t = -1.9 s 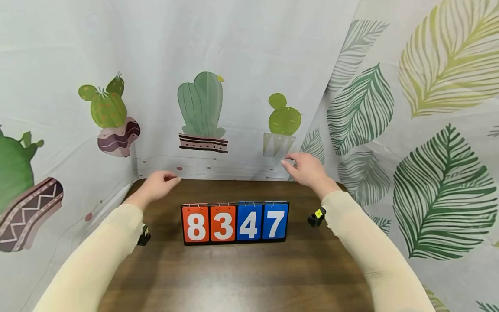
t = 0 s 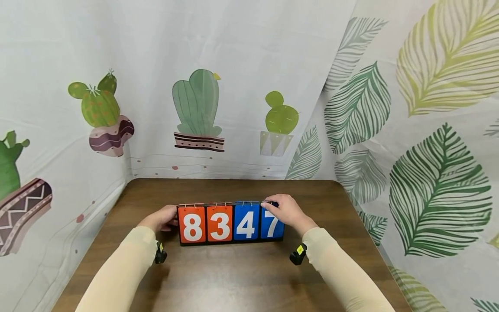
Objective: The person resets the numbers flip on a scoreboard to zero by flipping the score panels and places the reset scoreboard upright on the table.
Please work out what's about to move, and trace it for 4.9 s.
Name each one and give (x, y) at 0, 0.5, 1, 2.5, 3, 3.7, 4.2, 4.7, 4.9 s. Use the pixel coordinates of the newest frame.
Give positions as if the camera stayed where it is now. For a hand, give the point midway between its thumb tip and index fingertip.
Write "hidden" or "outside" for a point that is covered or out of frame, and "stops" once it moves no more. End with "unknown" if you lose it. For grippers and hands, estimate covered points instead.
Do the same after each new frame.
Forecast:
orange flip card with 7 on the front: hidden hidden hidden (195, 195) (192, 187) (191, 185) (188, 194) (188, 214) (188, 220)
left hand: (180, 212) (181, 211) (185, 206) (185, 187) (181, 173) (183, 173) (183, 192) (183, 219) (184, 226)

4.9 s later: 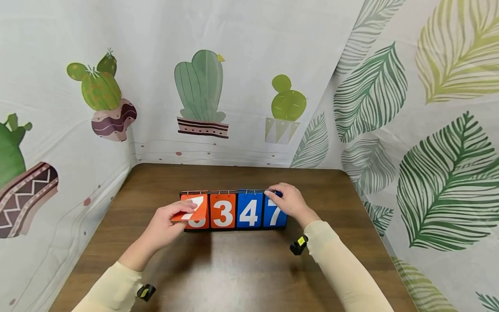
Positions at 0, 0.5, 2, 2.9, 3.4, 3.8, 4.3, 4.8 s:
left hand: (187, 214) (187, 216) (187, 217) (190, 231) (190, 214) (179, 183) (187, 185) (189, 194)

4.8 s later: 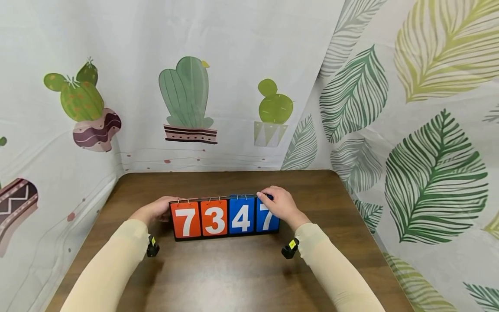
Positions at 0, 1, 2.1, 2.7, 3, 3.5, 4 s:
orange flip card with 6 on the front: hidden hidden hidden (185, 195) (185, 191) (185, 184) (184, 179)
left hand: (180, 202) (175, 203) (175, 202) (175, 190) (175, 182) (173, 173) (174, 168)

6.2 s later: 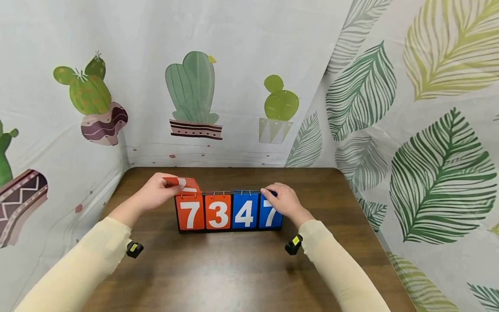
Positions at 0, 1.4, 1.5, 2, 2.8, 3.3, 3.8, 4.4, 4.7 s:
orange flip card with 6 on the front: (184, 185) (189, 217) stops
left hand: (178, 190) (187, 232) (187, 232) (190, 231) (189, 214) (170, 170) (190, 180) unknown

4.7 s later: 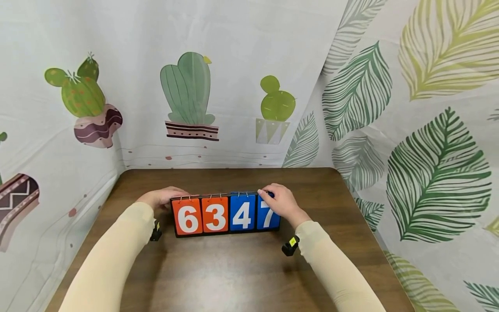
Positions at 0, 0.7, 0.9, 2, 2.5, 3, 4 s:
orange flip card with 5 on the front: hidden hidden hidden hidden (189, 195) (187, 186) (184, 176)
left hand: (185, 195) (177, 203) (177, 203) (181, 198) (181, 194) (178, 178) (173, 163)

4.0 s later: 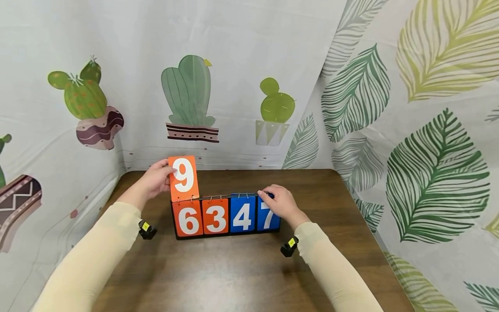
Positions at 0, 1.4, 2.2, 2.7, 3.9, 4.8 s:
orange flip card with 5 on the front: (184, 178) (185, 207) (188, 220) stops
left hand: (173, 165) (184, 213) (186, 239) (186, 236) (189, 193) (185, 192)

